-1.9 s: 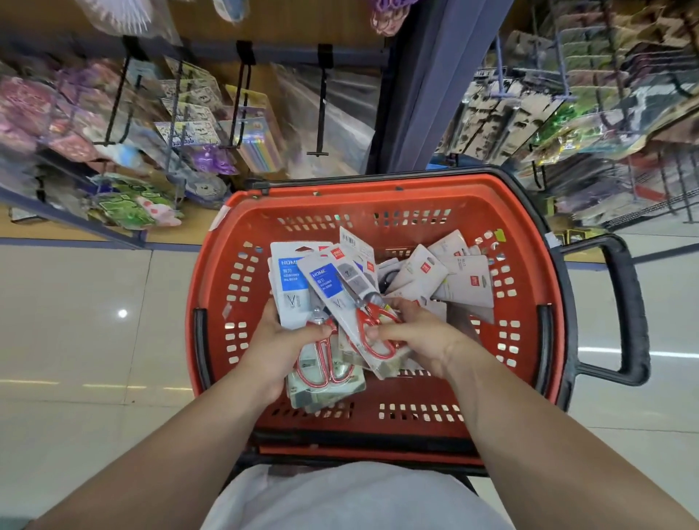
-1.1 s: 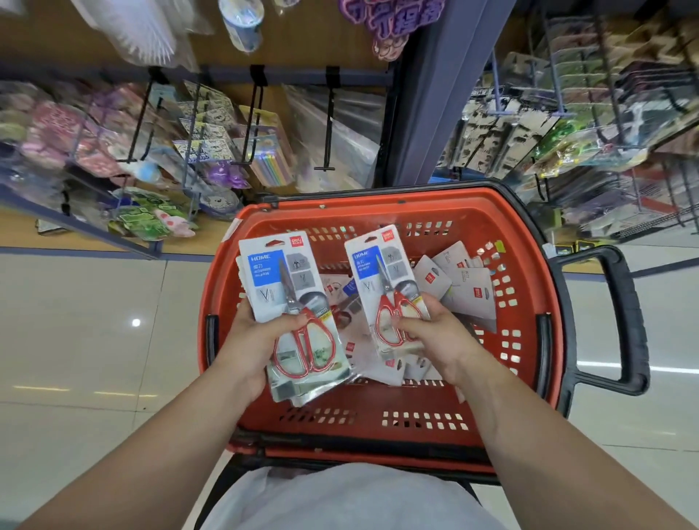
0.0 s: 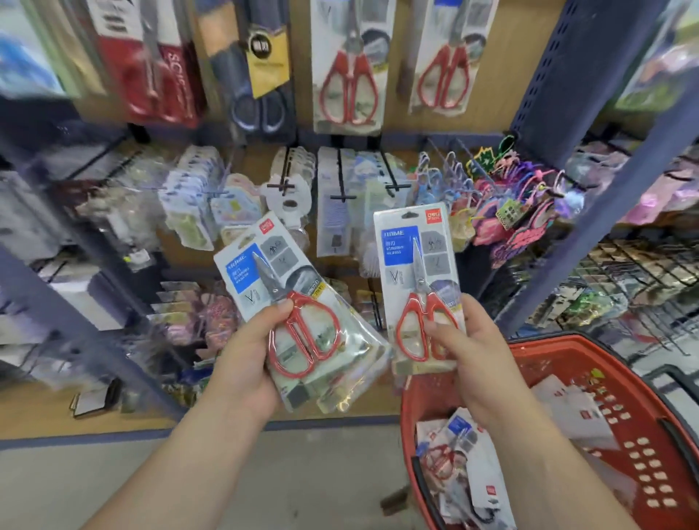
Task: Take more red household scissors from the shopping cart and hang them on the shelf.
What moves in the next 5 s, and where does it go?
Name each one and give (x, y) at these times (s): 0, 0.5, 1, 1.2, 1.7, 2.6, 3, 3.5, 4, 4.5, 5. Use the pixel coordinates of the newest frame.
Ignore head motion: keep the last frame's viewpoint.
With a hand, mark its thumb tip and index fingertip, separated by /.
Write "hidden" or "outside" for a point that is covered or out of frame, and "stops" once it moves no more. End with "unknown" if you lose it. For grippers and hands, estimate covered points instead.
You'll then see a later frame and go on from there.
red scissors pack: (421, 288) (451, 173) (497, 42) (486, 39) (463, 28) (471, 2) stops
red scissors pack: (286, 309) (287, 199) (344, 121) (350, 115) (362, 116) (404, 98) (388, 99) (384, 30) (366, 31) (354, 32) outside
red scissors pack: hidden hidden hidden hidden hidden (327, 117) (302, 143) (237, 136) (245, 130) (247, 129) (289, 125)
left hand: (295, 306)/(297, 285) (292, 195)/(304, 183) (346, 120)/(346, 105) (353, 107)/(352, 94) (372, 113)/(354, 108) (373, 143)/(348, 120) (336, 149)/(307, 131) (256, 133)/(223, 110) (261, 130)/(225, 101) (264, 130)/(229, 97) (306, 130)/(279, 105)
right hand: (422, 325)/(423, 303) (456, 218)/(459, 194) (496, 97)/(506, 95) (489, 83)/(495, 82) (475, 73)/(484, 87) (416, 158)/(421, 143) (404, 154)/(401, 143) (406, 116)/(406, 107) (375, 104)/(374, 103) (367, 97)/(378, 109) (311, 172)/(328, 136)

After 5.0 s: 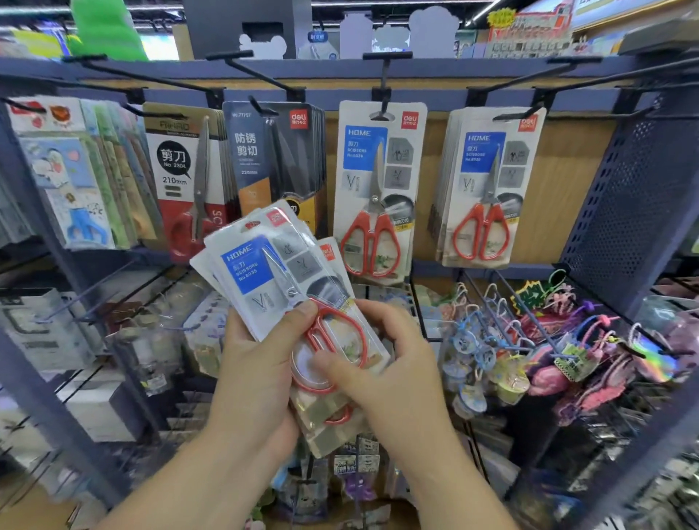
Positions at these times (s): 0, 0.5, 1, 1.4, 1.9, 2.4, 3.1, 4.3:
red scissors pack: (293, 311) (418, 273) (473, 258) (531, 196) (501, 196) (508, 187) (508, 187) hidden
red scissors pack: hidden (362, 329) (400, 319) (422, 308) (419, 304) (401, 299) (461, 281) (518, 200)
red scissors pack: hidden hidden hidden hidden hidden hidden (357, 285) (376, 301)
left hand: (314, 309)/(293, 275) (394, 340)/(365, 289) (401, 330)/(364, 270) (425, 324)/(382, 259) (407, 315)/(380, 258) (393, 310)/(372, 260) (404, 308)/(385, 269) (387, 303)/(374, 259)
right hand: (313, 362)/(341, 308) (440, 320)/(437, 312) (485, 323)/(489, 317) (528, 255)/(541, 258) (498, 243)/(501, 249) (480, 284)/(500, 275) (431, 316)/(445, 308) (503, 228)/(516, 235)

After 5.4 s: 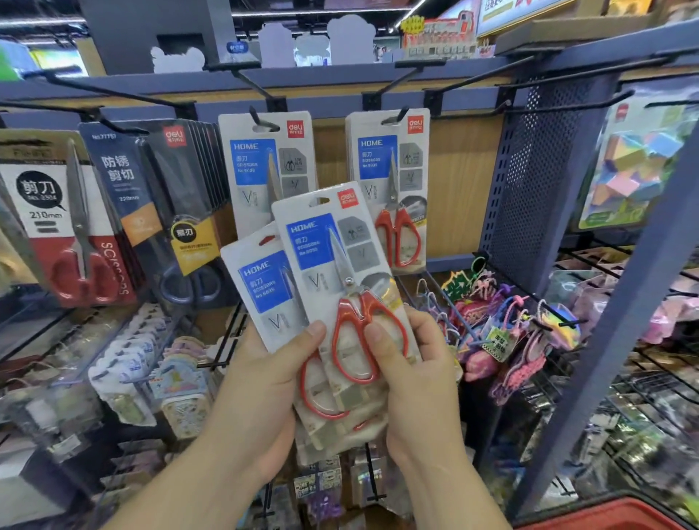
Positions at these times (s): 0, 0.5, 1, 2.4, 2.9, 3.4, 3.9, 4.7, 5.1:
red scissors pack: (344, 290) (410, 231) (406, 203) (392, 192) (392, 192) hidden hidden hidden hidden
red scissors pack: (284, 322) (289, 319) (270, 306) (327, 293) (340, 301) (422, 210) (395, 199) (392, 194) (392, 194)
red scissors pack: hidden hidden hidden (290, 327) (277, 321) (286, 300) (281, 300) (322, 298) (395, 257)
red scissors pack: hidden hidden hidden hidden (225, 274) (221, 263) (215, 262) (267, 302) (289, 307)
left hand: (322, 328)/(319, 284) (295, 315)/(289, 281) (275, 306)/(273, 268) (320, 338)/(315, 284) (296, 333)/(288, 291) (282, 313)/(279, 278) (278, 316)/(275, 281) (294, 330)/(307, 294) (263, 307)/(283, 288)
right hand: (355, 326)/(374, 318) (447, 272)/(431, 285) (437, 239)/(422, 253) (335, 340)/(366, 310) (380, 330)/(372, 343) (455, 265)/(444, 274) (418, 237)/(410, 263) (345, 325)/(340, 305) (426, 301)/(412, 306)

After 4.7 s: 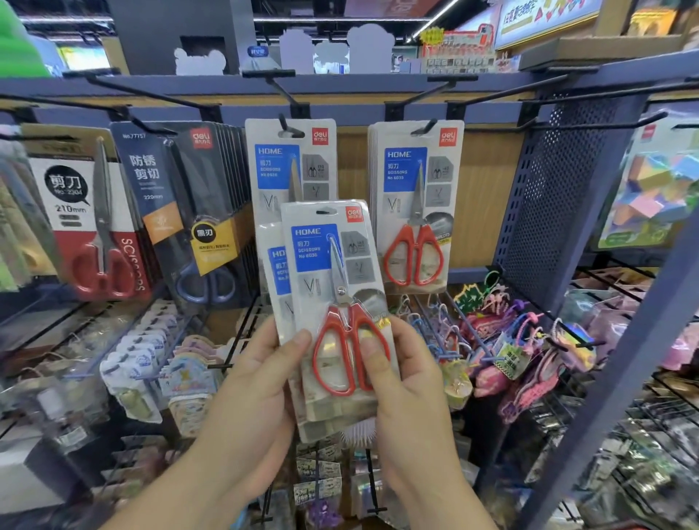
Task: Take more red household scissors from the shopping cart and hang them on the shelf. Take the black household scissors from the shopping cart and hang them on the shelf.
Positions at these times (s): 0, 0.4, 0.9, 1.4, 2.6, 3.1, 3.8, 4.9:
red scissors pack: (340, 306) (415, 269) (442, 216) (423, 219) (412, 206) (412, 206) hidden hidden
red scissors pack: (282, 306) (303, 312) (291, 301) (284, 272) (291, 208) (291, 208) hidden hidden
left hand: (311, 337)/(324, 302) (280, 312)/(301, 294) (267, 297)/(291, 281) (261, 268)/(292, 262) (394, 210)/(383, 236) (401, 358)/(379, 337) outside outside
right hand: (362, 335)/(358, 314) (446, 315)/(431, 319) (467, 254)/(458, 263) (448, 251)/(441, 260) (455, 261)/(440, 265) (511, 445)/(512, 432) outside outside

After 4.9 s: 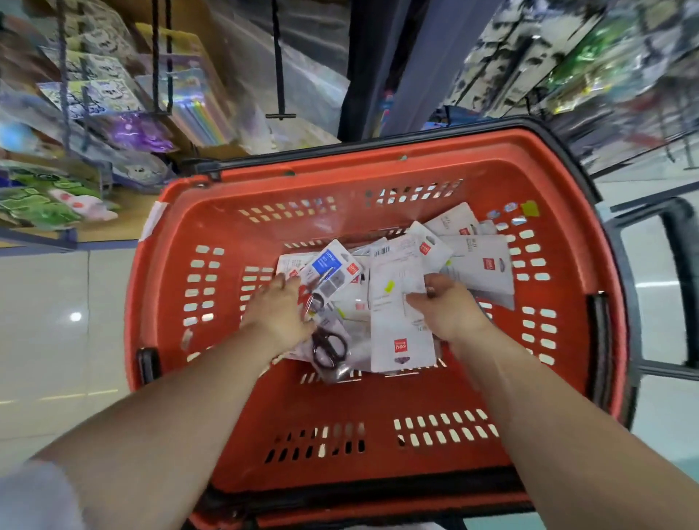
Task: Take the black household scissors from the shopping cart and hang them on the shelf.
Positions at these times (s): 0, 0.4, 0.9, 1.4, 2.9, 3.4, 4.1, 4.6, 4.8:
red scissors pack: (322, 282) (327, 280) (310, 275) (303, 308) (199, 366) (171, 366) (266, 353) hidden hidden
black scissors pack: (400, 311) (388, 310) (411, 280) (360, 330) (272, 391) (243, 392) (335, 387) hidden hidden
bunch of black scissors packs: hidden hidden hidden hidden (311, 329) (302, 325) (390, 315) (325, 343) (268, 368)
left hand: (322, 319)/(296, 272) (314, 306)/(304, 277) (289, 297)/(294, 282) (311, 281)/(334, 284) (215, 367)/(203, 341) (190, 366)/(172, 344) (280, 350)/(280, 324) (303, 320)/(308, 302) (284, 352)/(278, 326)
right hand: (413, 294)/(407, 282) (423, 302)/(406, 296) (427, 277)/(422, 292) (391, 302)/(399, 345) (340, 308)/(355, 297) (309, 327)/(328, 314) (405, 305)/(394, 294) (333, 330)/(326, 307) (299, 344)/(293, 315)

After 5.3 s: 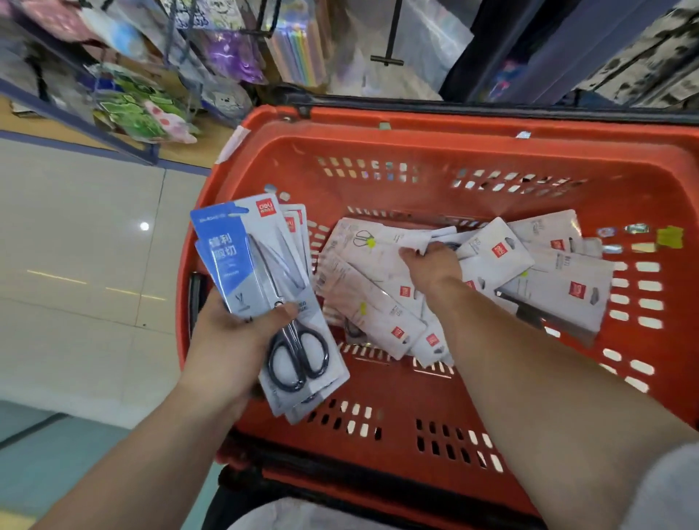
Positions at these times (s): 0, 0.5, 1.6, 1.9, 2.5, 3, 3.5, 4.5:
bunch of black scissors packs: (271, 304) (277, 297) (356, 323) (360, 331) (178, 248) (131, 255) (160, 260) (298, 265)
red scissors pack: (380, 249) (400, 253) (499, 320) (481, 339) (272, 315) (236, 318) (271, 313) (347, 340)
black scissors pack: (369, 308) (369, 308) (369, 308) (369, 308) (369, 308) (366, 315) (377, 321) (464, 380)
left hand: (294, 308)/(280, 272) (301, 302)/(286, 266) (372, 319)/(365, 267) (377, 328)/(372, 278) (282, 317)/(261, 269) (237, 318)/(222, 276) (274, 311)/(253, 268) (363, 341)/(358, 294)
right hand: (404, 246)/(417, 258) (437, 257)/(440, 232) (514, 230)/(535, 244) (458, 220)/(474, 222) (400, 232)/(401, 240) (385, 321)/(393, 311) (431, 319)/(412, 298) (442, 234)/(423, 241)

